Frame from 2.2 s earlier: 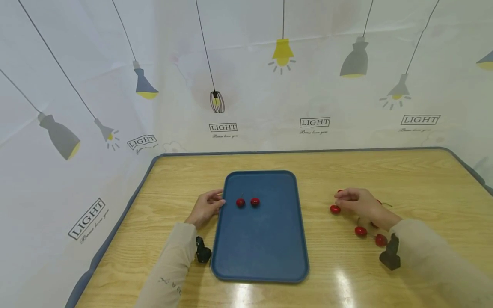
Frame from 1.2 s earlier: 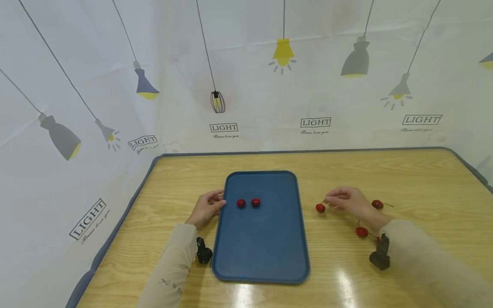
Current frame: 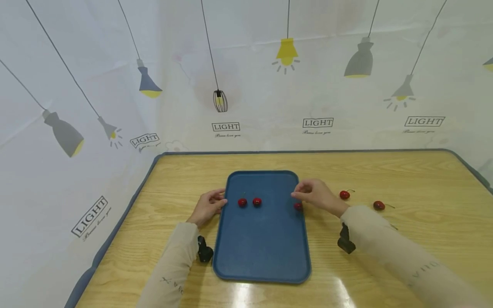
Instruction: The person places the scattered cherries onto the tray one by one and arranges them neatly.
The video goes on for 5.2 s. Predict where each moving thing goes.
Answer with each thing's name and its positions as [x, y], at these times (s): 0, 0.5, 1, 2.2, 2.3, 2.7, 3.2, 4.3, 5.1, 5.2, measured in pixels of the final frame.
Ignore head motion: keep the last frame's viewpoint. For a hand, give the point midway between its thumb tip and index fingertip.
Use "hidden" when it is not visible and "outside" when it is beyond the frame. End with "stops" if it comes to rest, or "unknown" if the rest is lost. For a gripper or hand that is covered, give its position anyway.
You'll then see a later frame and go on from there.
red cherry: [298, 206] [287, 205] [277, 203] [271, 201] stops
right hand: [292, 193] [282, 193] [274, 192] [268, 188] [268, 188] [267, 191] [267, 191] [267, 192] [268, 185] [269, 184]

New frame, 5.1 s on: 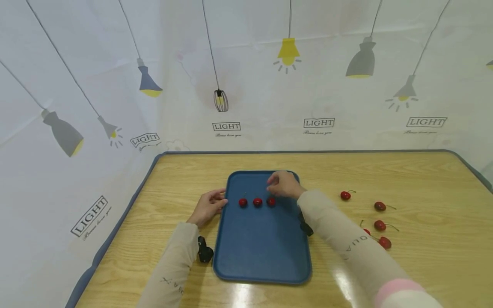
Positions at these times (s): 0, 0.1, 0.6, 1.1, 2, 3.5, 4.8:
right hand: [268, 185] [269, 184] [285, 189] [321, 192] [372, 190] [380, 202] [383, 201]

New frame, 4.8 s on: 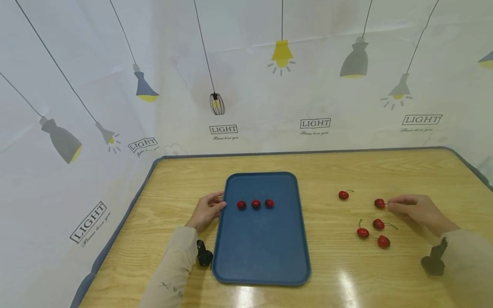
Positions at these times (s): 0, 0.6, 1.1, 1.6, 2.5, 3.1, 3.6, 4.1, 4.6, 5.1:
red cherry: [380, 204] [379, 203] [378, 203] [372, 197] [329, 196] [307, 204] [296, 205] [287, 204] [284, 203] [282, 204]
right hand: [380, 200] [378, 192] [374, 192] [371, 186] [327, 183] [304, 190] [293, 190] [285, 188] [282, 187] [280, 188]

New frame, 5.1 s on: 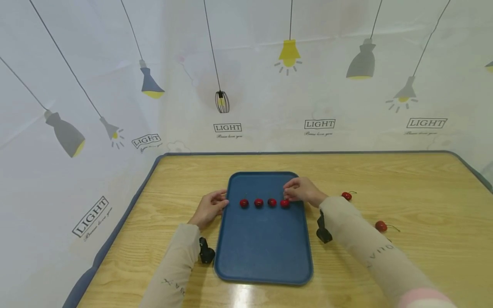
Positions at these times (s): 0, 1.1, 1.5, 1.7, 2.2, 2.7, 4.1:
right hand: [284, 188] [283, 187] [283, 187] [285, 187] [285, 189] [284, 189] [297, 184]

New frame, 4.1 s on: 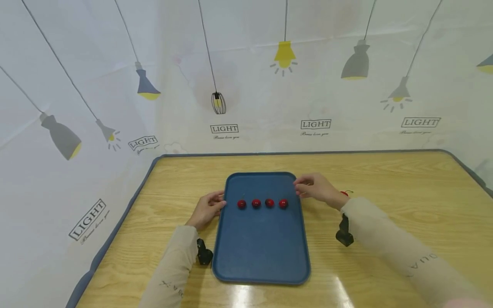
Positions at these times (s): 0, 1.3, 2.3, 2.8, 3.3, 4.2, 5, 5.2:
right hand: [294, 184] [357, 192] [379, 212] [377, 217] [375, 219] [375, 222] [373, 214] [372, 211]

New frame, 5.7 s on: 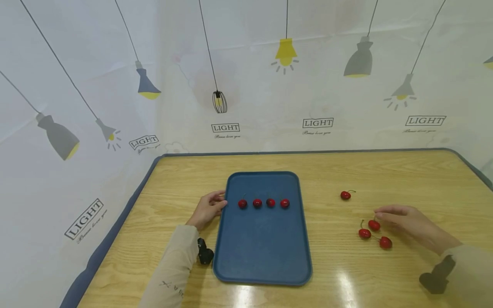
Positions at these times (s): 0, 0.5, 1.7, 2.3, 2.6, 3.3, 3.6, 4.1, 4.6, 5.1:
red cherry: [374, 225] [371, 224] [346, 220] [315, 220] [305, 219] [290, 224] [290, 227] stops
right hand: [370, 209] [365, 208] [333, 205] [311, 206] [302, 204] [287, 208] [286, 211] [286, 214] stops

